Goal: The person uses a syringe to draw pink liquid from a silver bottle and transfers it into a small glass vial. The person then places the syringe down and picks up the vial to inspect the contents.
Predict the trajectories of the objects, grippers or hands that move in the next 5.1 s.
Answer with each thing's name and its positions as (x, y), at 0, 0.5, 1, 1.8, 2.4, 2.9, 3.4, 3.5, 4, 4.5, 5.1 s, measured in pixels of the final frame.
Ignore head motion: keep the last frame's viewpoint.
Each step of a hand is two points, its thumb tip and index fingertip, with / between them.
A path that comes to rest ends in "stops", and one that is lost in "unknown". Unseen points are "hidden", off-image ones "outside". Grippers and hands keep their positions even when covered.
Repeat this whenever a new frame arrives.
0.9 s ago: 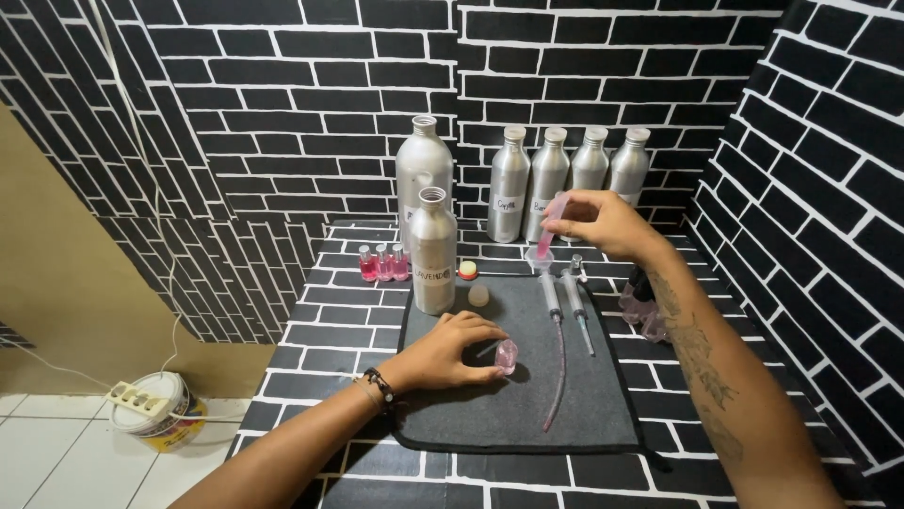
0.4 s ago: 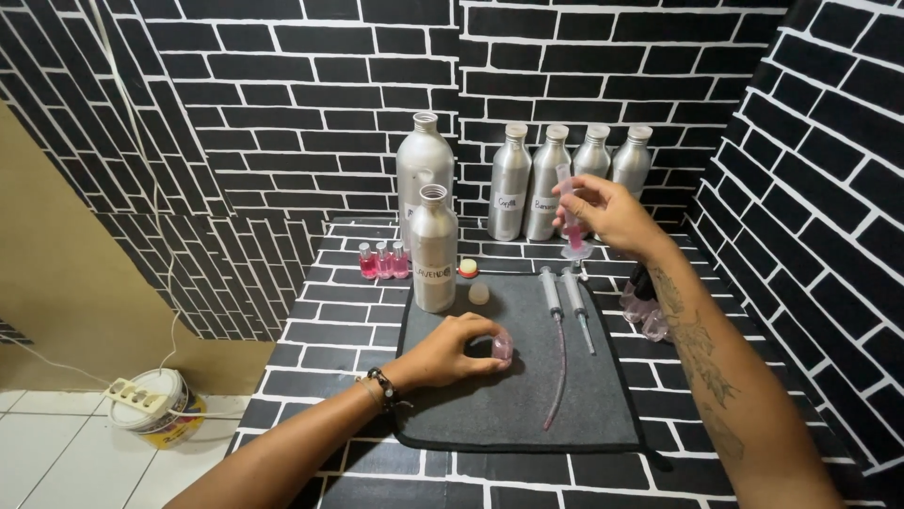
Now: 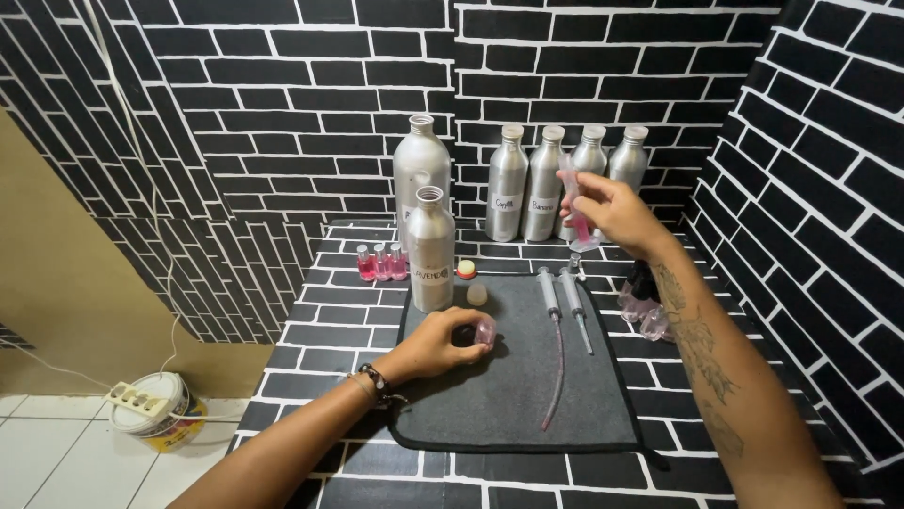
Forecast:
clear plastic graduated cylinder: (576, 204) (564, 222) (559, 257) (546, 296) (545, 300) stops
left hand: (491, 352)/(495, 322) (486, 351)/(476, 322) (485, 346)/(477, 316) stops
right hand: (571, 203)/(559, 182) (562, 229)/(558, 192) (555, 266)/(540, 237) (544, 302)/(526, 282) (543, 308)/(525, 292) stops

